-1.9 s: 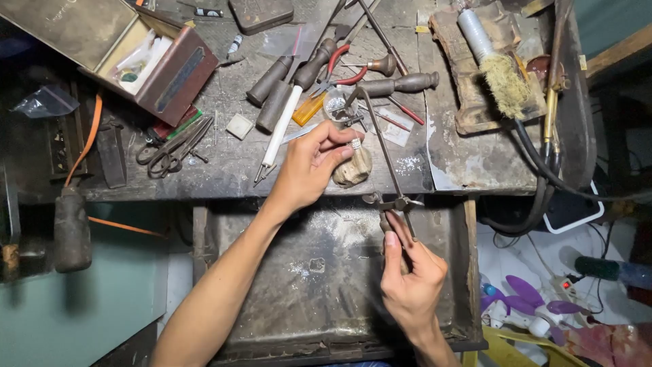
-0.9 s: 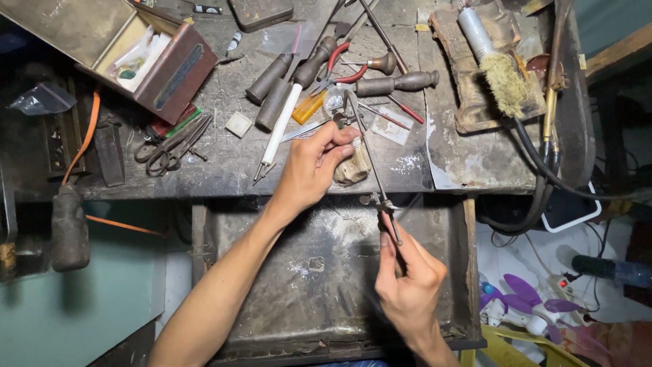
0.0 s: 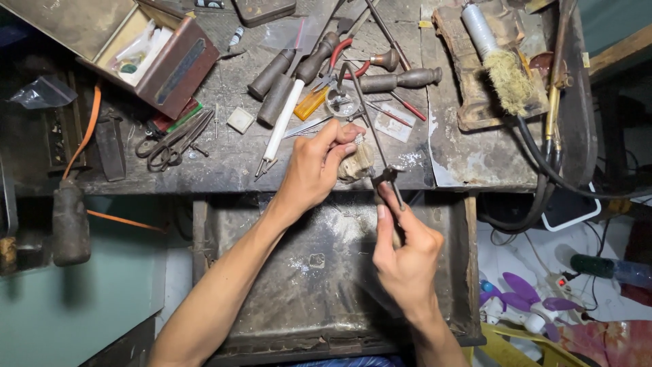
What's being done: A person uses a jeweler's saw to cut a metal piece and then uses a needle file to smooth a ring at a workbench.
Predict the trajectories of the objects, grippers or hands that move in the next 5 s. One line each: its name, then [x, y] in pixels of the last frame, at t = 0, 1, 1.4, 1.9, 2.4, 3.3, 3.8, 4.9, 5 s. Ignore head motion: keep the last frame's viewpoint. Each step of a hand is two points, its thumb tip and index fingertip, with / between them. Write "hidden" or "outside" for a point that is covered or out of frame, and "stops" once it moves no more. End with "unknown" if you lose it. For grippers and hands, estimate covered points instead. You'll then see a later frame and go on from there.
jeweler's saw: [380, 150] [396, 154] [402, 153] [405, 169] [396, 150] [398, 166] [397, 169] [406, 171] [405, 171]
left hand: [347, 144]/[350, 145] [358, 148]/[351, 149] [355, 146]/[353, 149] [357, 148]/[353, 151] stops
right hand: [384, 213]/[387, 187] [388, 216]/[391, 193] [391, 217]/[392, 192] [400, 236]/[402, 211] [389, 212]/[393, 188] [391, 230]/[395, 205] [396, 233]/[397, 210] [401, 237]/[403, 212] [399, 237]/[401, 213]

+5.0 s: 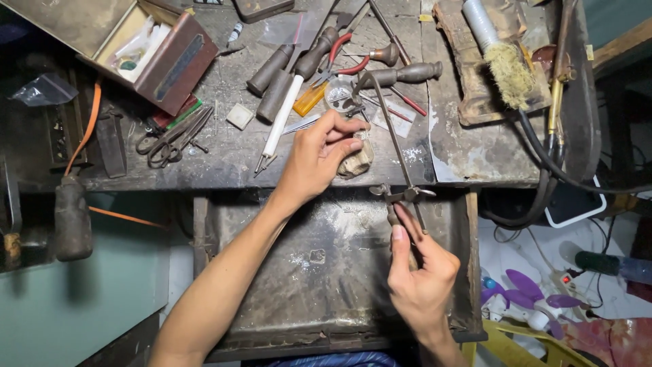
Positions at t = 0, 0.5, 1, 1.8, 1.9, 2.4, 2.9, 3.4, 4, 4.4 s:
jeweler's saw: [403, 165] [401, 167] [378, 172] [378, 172] [382, 170] [407, 170] [401, 172] [405, 171] [401, 173] [400, 173]

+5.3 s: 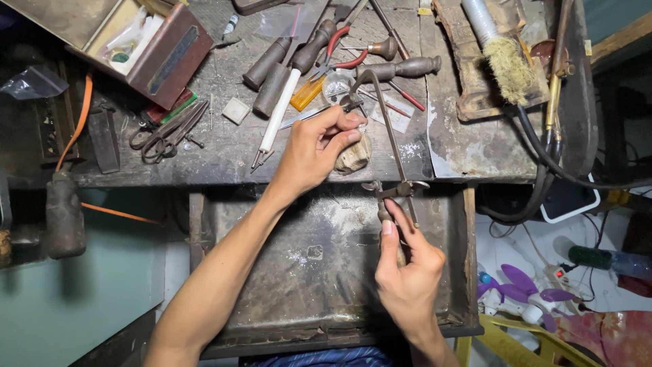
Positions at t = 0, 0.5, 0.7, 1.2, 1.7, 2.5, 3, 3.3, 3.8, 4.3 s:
jeweler's saw: [397, 162] [396, 159] [394, 158] [393, 139] [392, 141] [380, 172] [378, 170] [371, 154] [378, 165] [380, 150]
right hand: [387, 227]/[390, 202] [386, 224]/[389, 199] [385, 221]/[388, 196] [380, 202]/[383, 176] [384, 206]/[385, 181] [388, 233]/[394, 211] [387, 229]/[391, 207] [383, 210]/[385, 189] [388, 223]/[391, 201] [386, 211]/[389, 186]

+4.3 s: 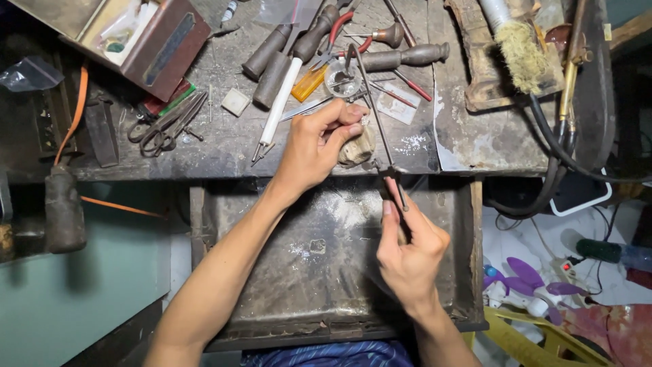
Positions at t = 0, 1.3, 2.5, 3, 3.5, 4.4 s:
jeweler's saw: [383, 143] [422, 151] [401, 153] stops
right hand: [389, 207]/[393, 180] [402, 220]/[410, 195] [393, 219]/[400, 195] [393, 218]/[398, 194] [395, 218]/[398, 192] [396, 210]/[401, 183]

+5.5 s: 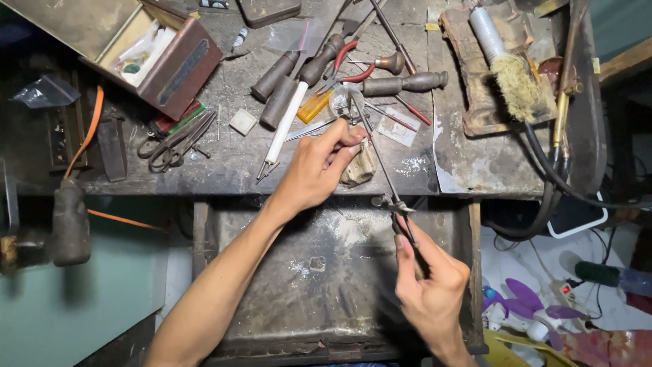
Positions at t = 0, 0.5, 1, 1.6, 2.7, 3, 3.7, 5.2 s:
jeweler's saw: [388, 180] [398, 173] [403, 178] [414, 174] [395, 178] [386, 179] [402, 175] [405, 176]
right hand: [403, 243]/[408, 216] [402, 231]/[403, 204] [409, 240]/[410, 211] [411, 241]/[416, 215] [402, 243]/[407, 216] [398, 245]/[403, 221] [406, 238]/[410, 215] [410, 227]/[412, 203]

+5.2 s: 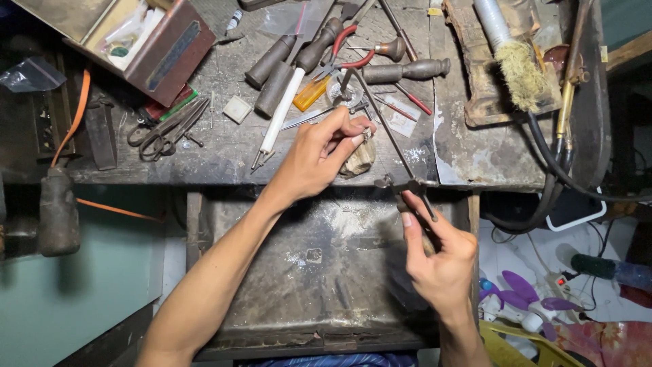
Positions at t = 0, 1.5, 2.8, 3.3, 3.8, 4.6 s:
jeweler's saw: [404, 165] [426, 153] [381, 176] [380, 177] [379, 174] [374, 162]
right hand: [409, 218]/[412, 194] [425, 220]/[424, 196] [388, 241]/[394, 221] [385, 241]/[391, 222] [386, 238]/[392, 216] [382, 226]/[387, 202]

